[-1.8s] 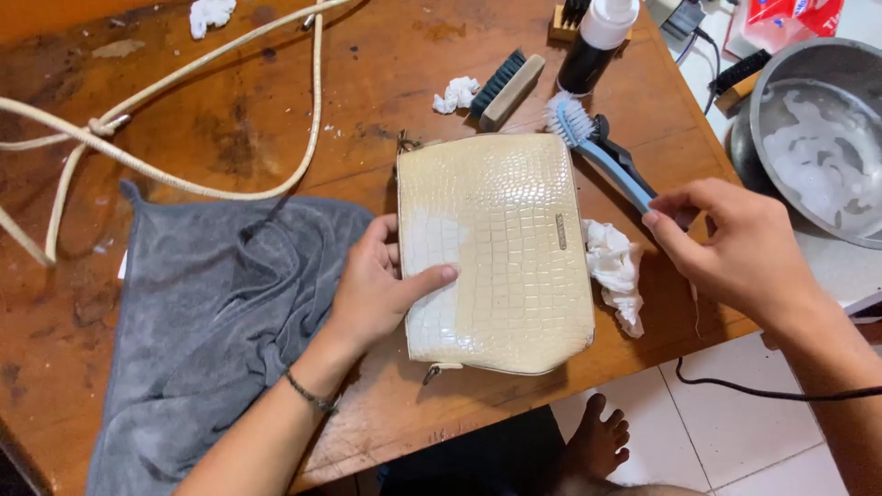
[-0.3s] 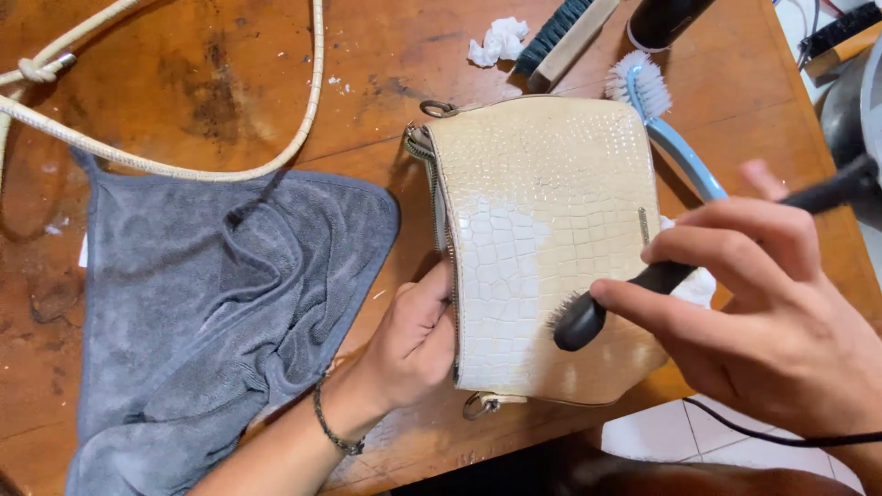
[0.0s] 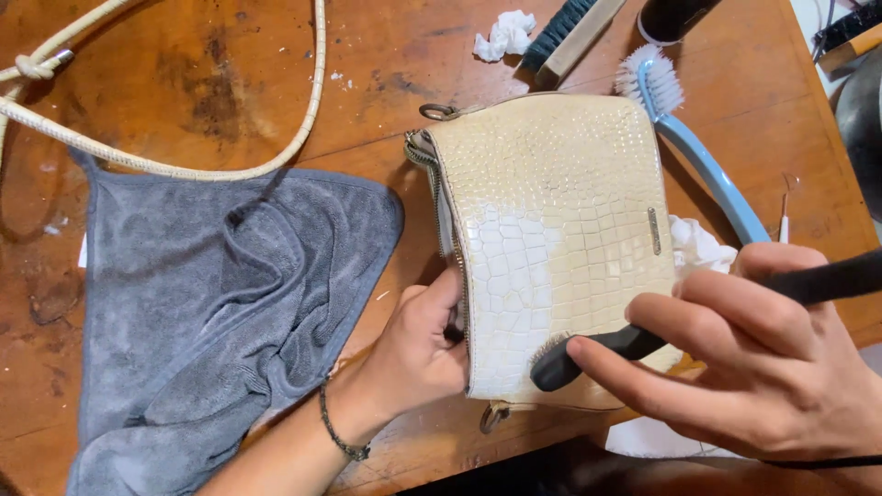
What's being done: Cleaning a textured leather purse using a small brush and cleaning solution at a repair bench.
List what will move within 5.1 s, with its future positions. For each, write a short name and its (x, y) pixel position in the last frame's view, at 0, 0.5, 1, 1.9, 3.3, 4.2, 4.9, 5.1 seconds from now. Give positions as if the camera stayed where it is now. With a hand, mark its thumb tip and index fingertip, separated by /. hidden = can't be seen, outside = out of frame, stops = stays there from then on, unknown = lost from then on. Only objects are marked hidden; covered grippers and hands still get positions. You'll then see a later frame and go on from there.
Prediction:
cream crocodile-textured leather purse: (554, 248) (549, 246) (548, 250) (552, 234) stops
small black long-handled brush: (710, 314) (687, 283) (693, 253) (682, 249) (685, 254) (675, 252) (656, 253) (674, 239)
left hand: (512, 333)/(510, 279) (509, 336)/(516, 328) (512, 340)/(525, 330) (497, 407)/(534, 301) (531, 362)/(507, 358) (523, 362)/(480, 354) (522, 364)/(478, 358) (522, 366)/(461, 357)
right hand: (640, 328)/(577, 339) (622, 335)/(567, 315) (642, 294)/(605, 273) (607, 322)/(582, 282) (599, 325)/(582, 304) (607, 329)/(592, 303) (538, 375)/(562, 333) (554, 324)/(578, 323)

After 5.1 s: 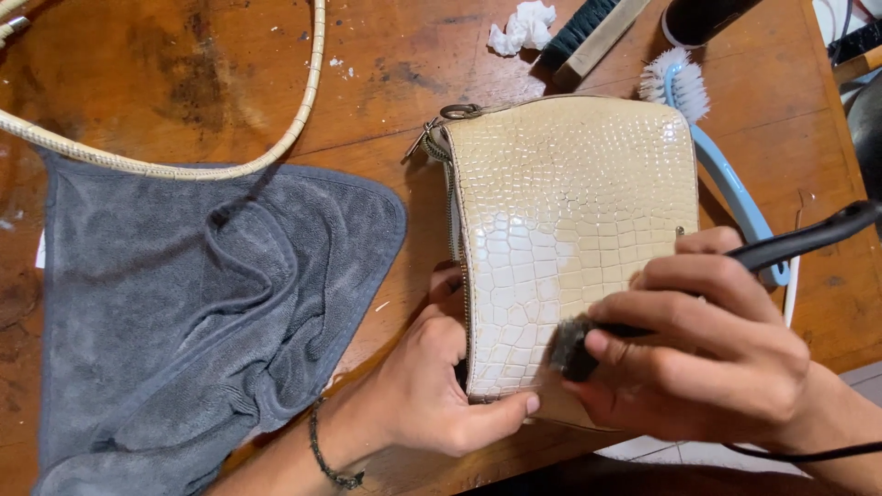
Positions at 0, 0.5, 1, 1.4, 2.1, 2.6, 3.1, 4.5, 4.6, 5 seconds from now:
cream crocodile-textured leather purse: (576, 251) (576, 255) (575, 254) (574, 255) (576, 253) (577, 255) (580, 262) (576, 277) (582, 280) (550, 265)
small black long-handled brush: (719, 276) (731, 273) (723, 284) (726, 283) (724, 294) (720, 303) (741, 278) hidden hidden (728, 338)
left hand: (535, 396)/(470, 386) (537, 398)/(488, 387) (534, 396)/(476, 385) (534, 396)/(474, 385) (535, 394)/(477, 386) (533, 393)/(469, 385) (536, 398)/(481, 394) (434, 279)/(485, 234) (442, 279)/(485, 243) (461, 305)/(518, 286)
right hand: (575, 356)/(599, 355) (571, 378)/(612, 341) (577, 367)/(600, 363) (573, 354)/(602, 356) (573, 371)/(604, 368) (578, 405)/(587, 375) (566, 361)/(617, 351) (800, 445)/(778, 421) outside/(672, 490) (628, 472)/(664, 410)

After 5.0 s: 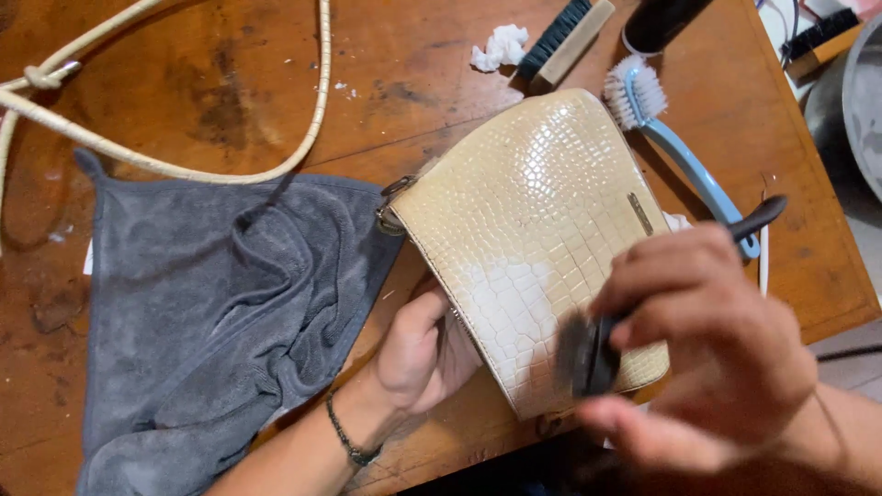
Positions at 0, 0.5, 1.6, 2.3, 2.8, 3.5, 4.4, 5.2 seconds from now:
cream crocodile-textured leather purse: (540, 248) (554, 268) (546, 259) stops
small black long-handled brush: (675, 276) (808, 164) (669, 249) (675, 247) (687, 253) (692, 249) (701, 271) (708, 280)
left hand: (464, 289)/(514, 269) (474, 294)/(520, 277) (494, 308)/(527, 293) (503, 323)/(537, 309) (489, 339)/(532, 311) (501, 344)/(537, 321) stops
right hand: (605, 393)/(632, 341) (718, 245)/(767, 200) (557, 350)/(571, 321) (561, 359)/(583, 327) (553, 357)/(578, 325) (556, 344)/(576, 317) (576, 347)/(570, 314) (604, 360)/(576, 325)

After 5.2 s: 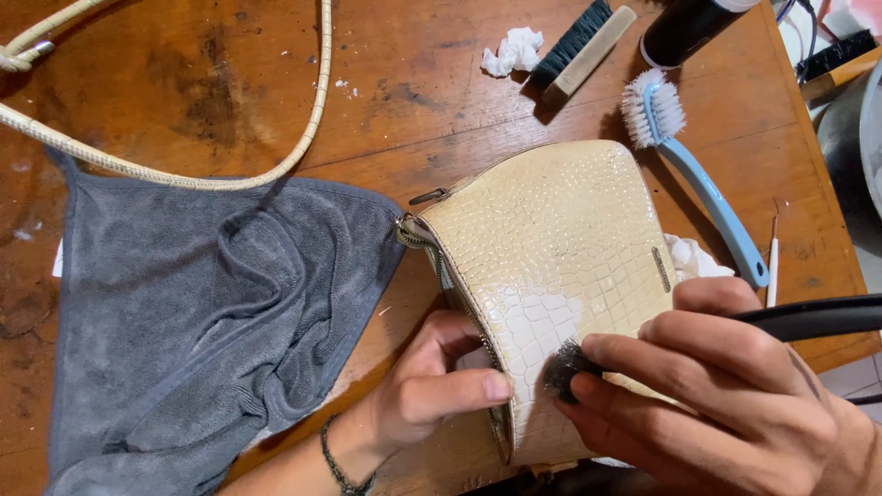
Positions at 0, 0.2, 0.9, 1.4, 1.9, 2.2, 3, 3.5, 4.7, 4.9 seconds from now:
cream crocodile-textured leather purse: (555, 293) (554, 294) (554, 291) (579, 325) (587, 333) (582, 328) (581, 320) (587, 325) stops
small black long-handled brush: (730, 328) (729, 327) (685, 270) (665, 267) (669, 279) (672, 286) (669, 307) (691, 302) (687, 309) (713, 272)
left hand: (509, 390)/(544, 362) (505, 389)/(543, 364) (513, 381)/(551, 358) (510, 368)/(534, 321) (508, 357)/(499, 362) (510, 356)/(498, 352) (511, 349)/(497, 350) (512, 349)/(502, 348) stops
right hand: (611, 405)/(584, 366) (591, 406)/(578, 365) (573, 407)/(596, 382) (570, 417)/(598, 368) (557, 415)/(571, 371) (559, 415)/(568, 368) (555, 411)/(559, 370) (558, 405)/(566, 365) (555, 422)/(565, 365) (563, 378)/(595, 339)

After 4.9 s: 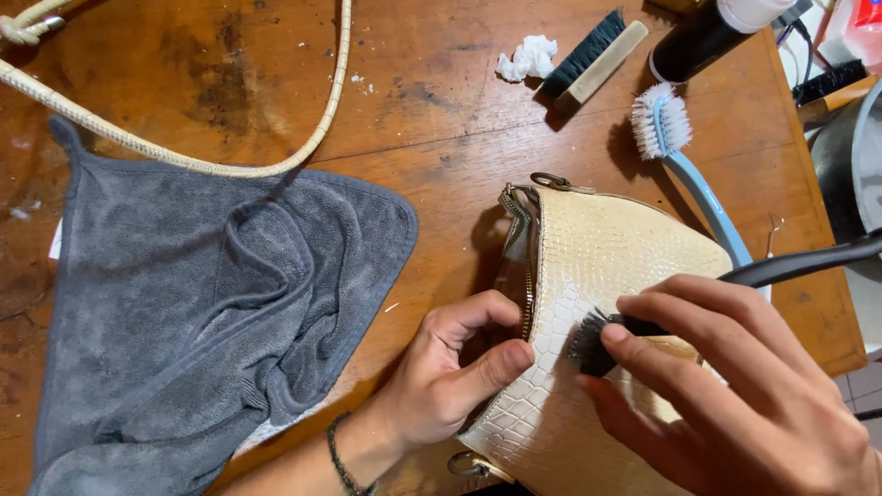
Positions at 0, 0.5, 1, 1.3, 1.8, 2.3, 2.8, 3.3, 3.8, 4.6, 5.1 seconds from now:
small black long-handled brush: (730, 281) (715, 262) (707, 270) (685, 282) (693, 287) (697, 283) (693, 286) (689, 295) (694, 301) (702, 294) (697, 309)
left hand: (529, 349)/(517, 352) (537, 386)/(554, 318) (542, 337)/(554, 312) (489, 313)/(476, 362) (500, 329)/(475, 367) stops
right hand: (578, 381)/(611, 343) (592, 367)/(615, 326) (584, 376)/(613, 344) (572, 406)/(591, 361) (563, 402)/(579, 359) (563, 398)/(580, 361) (558, 409)/(572, 367) (560, 410)/(569, 367) (563, 401)/(571, 363) (567, 395)/(576, 360) (561, 398)/(575, 377)

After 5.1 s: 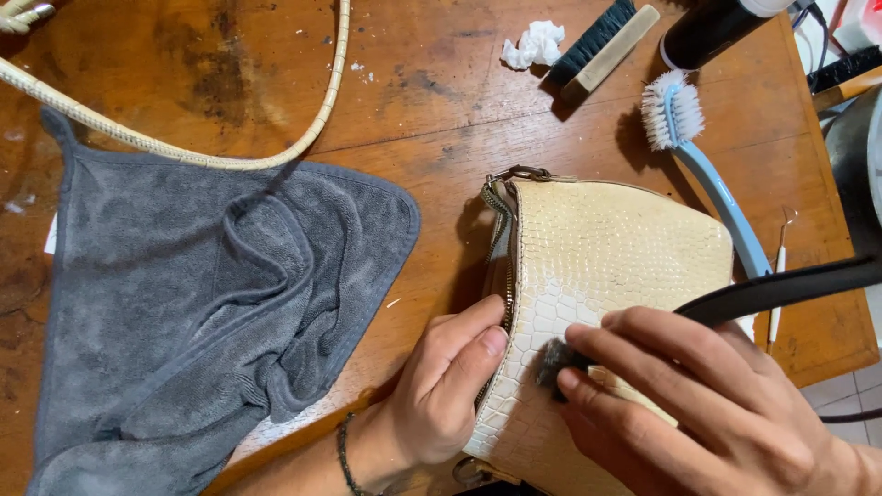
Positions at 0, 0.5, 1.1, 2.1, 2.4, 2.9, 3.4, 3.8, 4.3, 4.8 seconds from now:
cream crocodile-textured leather purse: (604, 321) (601, 329) (595, 325) (592, 326) (596, 319) (602, 309) (602, 315) (606, 320) (609, 331) (575, 325)
small black long-handled brush: (714, 309) (757, 255) (749, 262) (750, 234) (738, 255) (724, 256) (730, 257) (730, 267) (722, 275) outside
left hand: (502, 329)/(480, 371) (496, 340)/(519, 360) (538, 334)/(551, 307) (489, 353)/(551, 312) (517, 374)/(534, 334) (514, 312)/(512, 350) (461, 285)/(513, 283) (482, 278)/(491, 336) (480, 287)/(508, 311) (391, 295)/(491, 230)
right hand: (569, 398)/(584, 378) (613, 341)/(645, 306) (607, 349)/(641, 316) (622, 287)/(663, 242) (640, 280)/(683, 226) (634, 290)/(677, 240) (660, 273)/(697, 241) (670, 275)/(653, 248) (716, 291)/(706, 240) outside

